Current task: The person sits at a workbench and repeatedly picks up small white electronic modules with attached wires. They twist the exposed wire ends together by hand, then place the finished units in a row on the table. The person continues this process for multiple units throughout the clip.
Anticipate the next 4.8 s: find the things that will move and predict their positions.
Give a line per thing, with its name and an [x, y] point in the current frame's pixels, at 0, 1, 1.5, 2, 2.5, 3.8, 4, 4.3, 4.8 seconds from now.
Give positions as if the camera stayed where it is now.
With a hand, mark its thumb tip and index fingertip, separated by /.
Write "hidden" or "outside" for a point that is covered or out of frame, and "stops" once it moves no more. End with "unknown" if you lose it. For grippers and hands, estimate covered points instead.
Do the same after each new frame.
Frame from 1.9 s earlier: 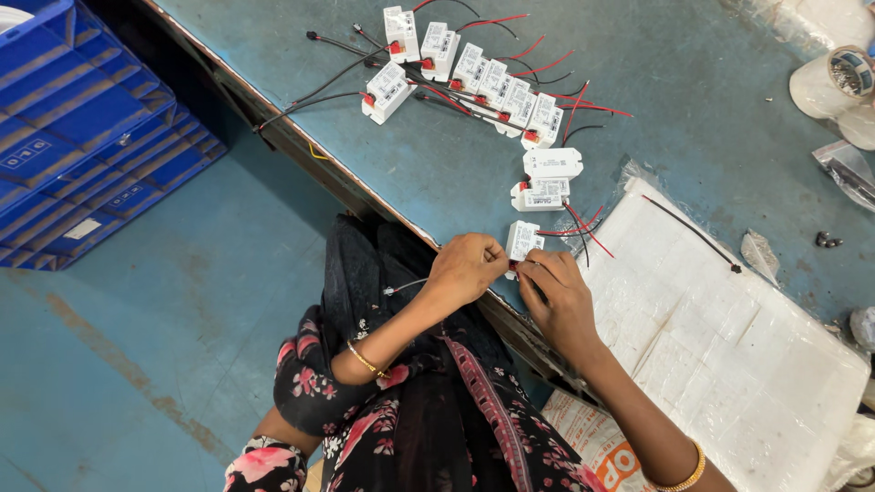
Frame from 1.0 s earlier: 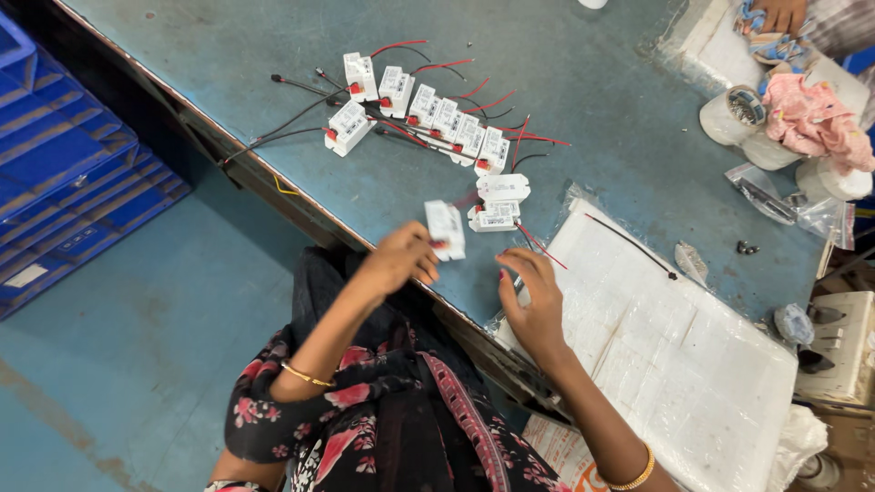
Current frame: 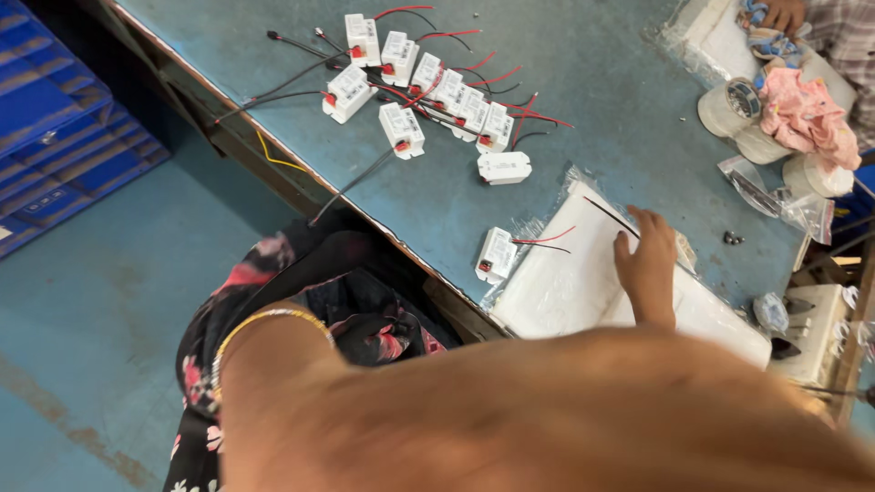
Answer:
black connector cable: [612, 216] [612, 233] [466, 263] [469, 306] [447, 270] [430, 262] stops
left hand: outside [325, 281]/[316, 217] [450, 255]/[460, 244] [467, 287]/[472, 278] [464, 271]/[468, 265] [474, 285]/[472, 276] stops
right hand: [620, 235]/[627, 209] [590, 247]/[593, 244] [456, 304]/[460, 296] [485, 283]/[482, 272] [497, 277]/[501, 259] [493, 289]/[500, 246] stops

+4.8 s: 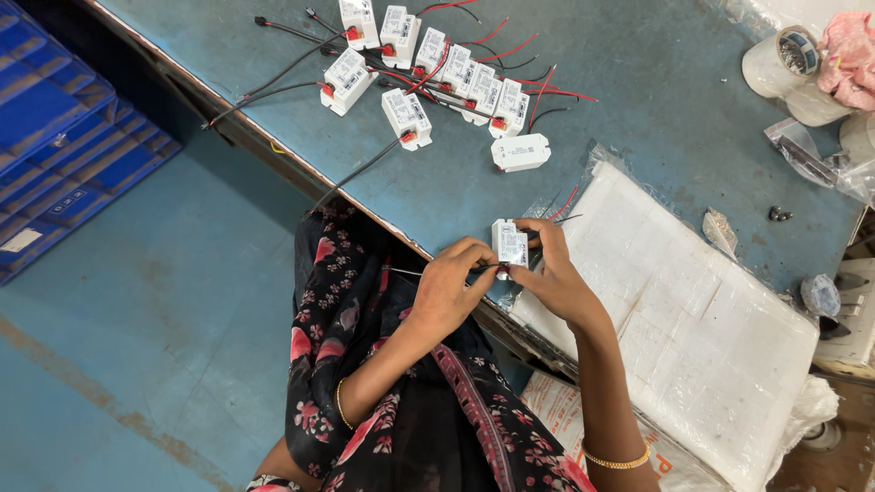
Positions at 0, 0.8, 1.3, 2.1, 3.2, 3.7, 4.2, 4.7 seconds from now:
left hand: [494, 271]/[491, 261] [497, 261]/[488, 254] [497, 265]/[488, 254] [491, 265]/[489, 253] [479, 277]/[487, 257] [478, 264]/[478, 254] [480, 257]/[474, 257] [484, 254]/[482, 257]
right hand: [512, 273]/[517, 227] [512, 273]/[513, 259] [511, 277]/[512, 261] [508, 275]/[509, 260] [502, 276]/[503, 260] [496, 276]/[498, 262] [496, 276]/[497, 263] [519, 259]/[511, 248]

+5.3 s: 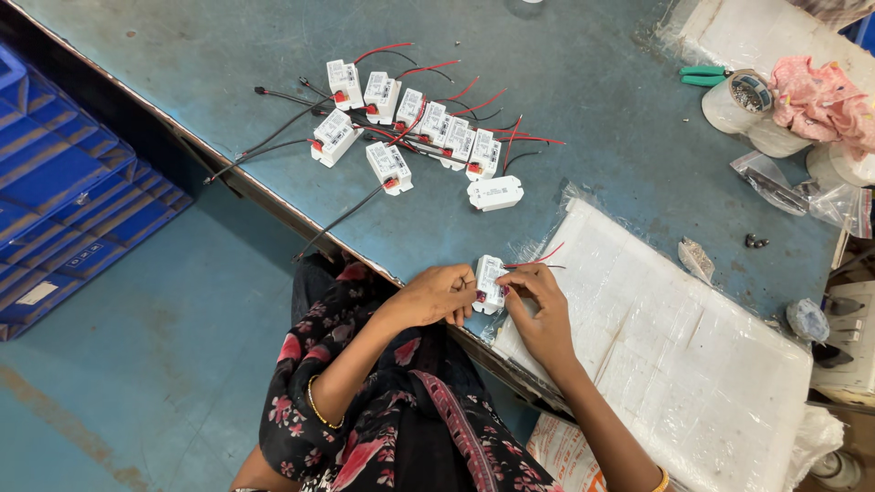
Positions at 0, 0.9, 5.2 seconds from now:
white electronic module with wires: [489, 283] [421, 165] [435, 170]
black connector cable: [427, 302] [350, 213] [443, 240]
left hand: [476, 292]/[469, 299] [414, 184]/[417, 188] [657, 392]/[666, 391]
right hand: [509, 292]/[500, 280] [509, 283]/[511, 253] unknown

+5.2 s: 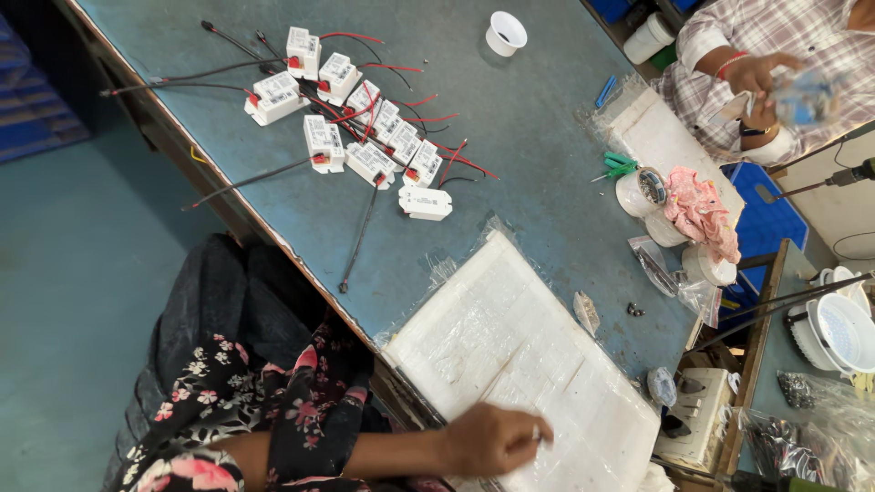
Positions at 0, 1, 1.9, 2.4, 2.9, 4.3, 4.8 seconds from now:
white electronic module with wires: [425, 204] [443, 201] [472, 236] [492, 335] [474, 324] stops
black connector cable: hidden [354, 251] [333, 244] [357, 270] [409, 297] [403, 294] [413, 314]
left hand: [531, 436]/[539, 436] [358, 221]/[367, 210] [333, 199]/[342, 199] [378, 238]/[384, 230] [430, 287]/[437, 282] [423, 278]/[428, 277] [440, 311]/[441, 308]

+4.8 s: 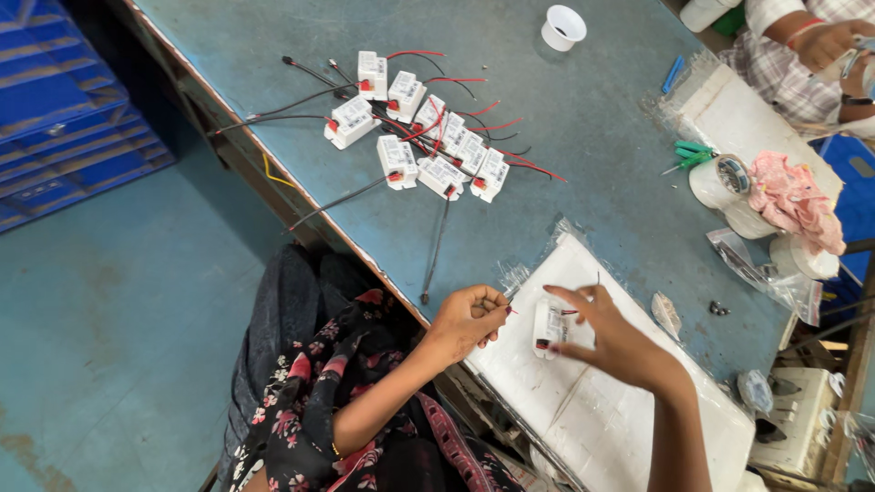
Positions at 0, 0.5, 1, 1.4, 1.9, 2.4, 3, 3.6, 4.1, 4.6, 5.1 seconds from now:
white electronic module with wires: [550, 328] [543, 309] stops
black connector cable: [479, 317] [466, 313] [460, 319] [470, 333] [477, 333] [477, 336] [462, 344] [472, 345] stops
left hand: [506, 313]/[506, 310] [493, 314]/[492, 310] [489, 321]/[489, 315] [500, 334]/[499, 328] [507, 330]/[502, 319] [509, 336]/[507, 324] [512, 343]/[508, 329] [519, 344]/[515, 331] [519, 340]/[514, 329] [518, 344]/[513, 332] [527, 347]/[520, 334]
right hand: [548, 347]/[541, 287] [541, 340]/[542, 287] [547, 345]/[549, 319] [534, 339]/[539, 294] [526, 338]/[537, 295] [529, 338]/[538, 298] [528, 346]/[537, 299] [529, 345]/[537, 298] [536, 339]/[540, 298] stops

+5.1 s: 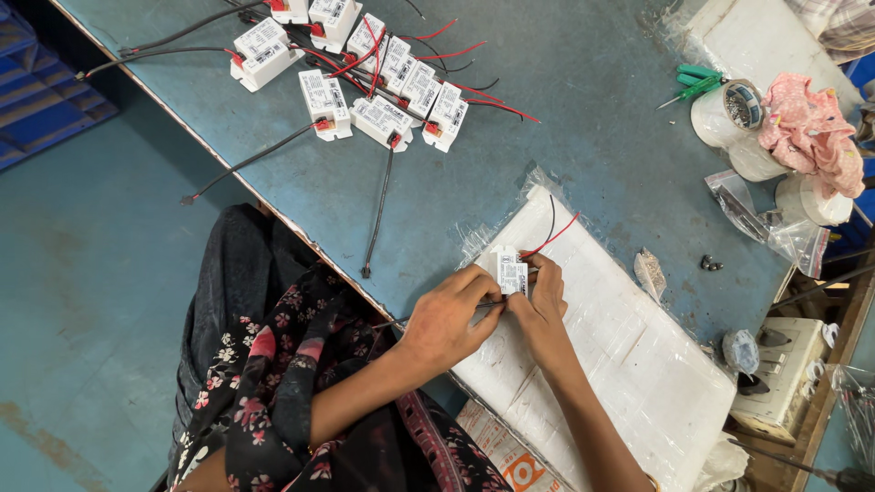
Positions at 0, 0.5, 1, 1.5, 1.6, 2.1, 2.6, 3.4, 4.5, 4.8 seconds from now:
black connector cable: [440, 314] [434, 309] [429, 308] [426, 309] [426, 309] [425, 318] [426, 319] [434, 312] [419, 307] [423, 299]
left hand: [498, 310]/[491, 297] [497, 310]/[493, 293] [494, 309]/[493, 300] [496, 313]/[495, 300] [497, 312]/[495, 301] [484, 314]/[494, 300] [491, 312]/[492, 301] [499, 302]/[486, 298] [486, 289]/[478, 287] [485, 293]/[477, 287]

